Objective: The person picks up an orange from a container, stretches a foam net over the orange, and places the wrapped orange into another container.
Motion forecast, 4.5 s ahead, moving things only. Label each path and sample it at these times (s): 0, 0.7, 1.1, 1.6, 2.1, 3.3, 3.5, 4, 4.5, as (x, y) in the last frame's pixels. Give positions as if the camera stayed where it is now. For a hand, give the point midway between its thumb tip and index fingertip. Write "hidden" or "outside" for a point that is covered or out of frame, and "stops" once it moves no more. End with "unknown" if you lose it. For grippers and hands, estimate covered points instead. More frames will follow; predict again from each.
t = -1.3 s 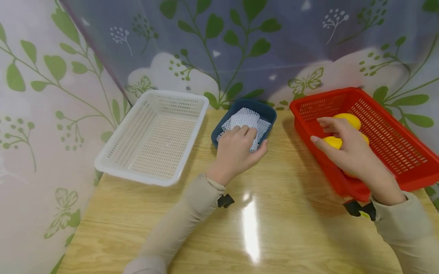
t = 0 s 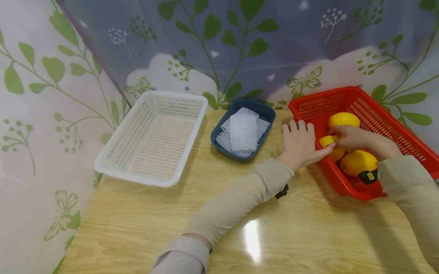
yellow-orange citrus fruit: (331, 147) (330, 145) (330, 144) (332, 137) (341, 130) (311, 137) (302, 144) (280, 163) (264, 180)
left hand: (314, 141) (311, 143) (311, 142) (309, 139) (313, 137) (271, 169) (265, 174) (259, 184) (260, 186)
right hand: (325, 140) (318, 144) (322, 143) (325, 137) (333, 130) (300, 137) (290, 143) (270, 161) (257, 177)

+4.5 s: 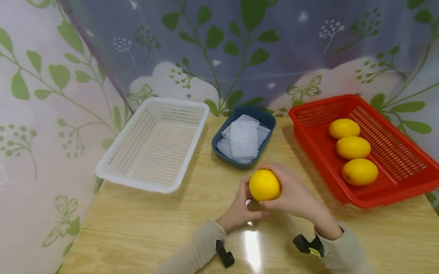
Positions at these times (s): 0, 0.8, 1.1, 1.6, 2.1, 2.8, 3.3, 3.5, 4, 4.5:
yellow-orange citrus fruit: (265, 186) (256, 191) (256, 191) (258, 188) (256, 195) (253, 196) (255, 199) stops
right hand: (258, 183) (251, 189) (251, 189) (253, 182) (253, 184) (258, 174) (258, 143) (254, 136) (250, 139) (254, 134)

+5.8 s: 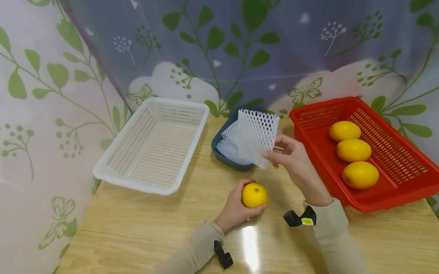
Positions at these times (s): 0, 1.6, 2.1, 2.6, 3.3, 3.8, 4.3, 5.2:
white foam net sleeve: (257, 137) (244, 177) (266, 181) (271, 192) (262, 187) (255, 192) stops
left hand: (258, 191) (242, 169) (251, 173) (250, 178) (241, 177) (235, 179) (236, 179) (255, 189)
right hand: (264, 150) (254, 189) unknown

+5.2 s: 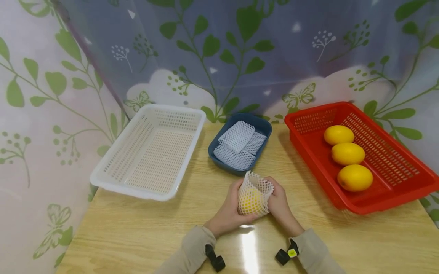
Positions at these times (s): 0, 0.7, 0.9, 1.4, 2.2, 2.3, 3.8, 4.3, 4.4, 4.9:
yellow-orange citrus fruit: (251, 201) (250, 202) (244, 196) (243, 193) (243, 194) (243, 194) (243, 197) (245, 197) (245, 196) (245, 187)
white foam net sleeve: (254, 195) (252, 198) (245, 193) (244, 191) (244, 192) (244, 192) (245, 194) (247, 195) (246, 194) (246, 190)
left hand: (252, 193) (251, 196) (247, 192) (244, 190) (245, 190) (245, 191) (242, 192) (243, 192) (242, 191) (236, 183)

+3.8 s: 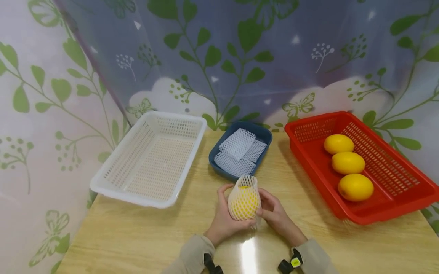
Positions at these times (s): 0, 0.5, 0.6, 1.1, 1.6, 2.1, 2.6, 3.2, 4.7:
yellow-orange citrus fruit: (244, 204) (245, 204) (246, 203) (246, 194) (249, 196) (248, 194) (247, 196) (251, 194) (243, 198)
left hand: (242, 199) (243, 199) (243, 198) (237, 190) (238, 190) (238, 190) (238, 191) (238, 189) (242, 191)
right hand: (251, 195) (253, 193) (253, 192) (260, 189) (257, 189) (258, 189) (257, 189) (260, 187) (254, 192)

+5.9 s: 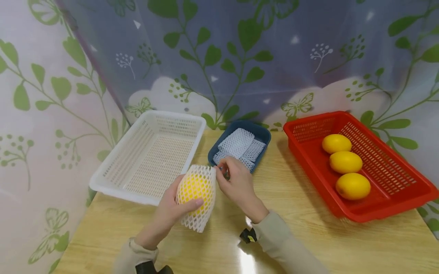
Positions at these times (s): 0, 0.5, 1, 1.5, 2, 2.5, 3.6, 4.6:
yellow-orange citrus fruit: (195, 193) (173, 172) (163, 156) (162, 145) (162, 143) (158, 140) stops
white foam net sleeve: (197, 197) (174, 176) (165, 156) (164, 147) (164, 146) (160, 143) (157, 140) (157, 140)
left hand: (202, 186) (181, 166) (172, 150) (172, 141) (170, 141) (163, 138) (167, 132) (194, 140)
right hand: (218, 166) (198, 162) (186, 163) (189, 158) (190, 159) (191, 157) (196, 155) (226, 152)

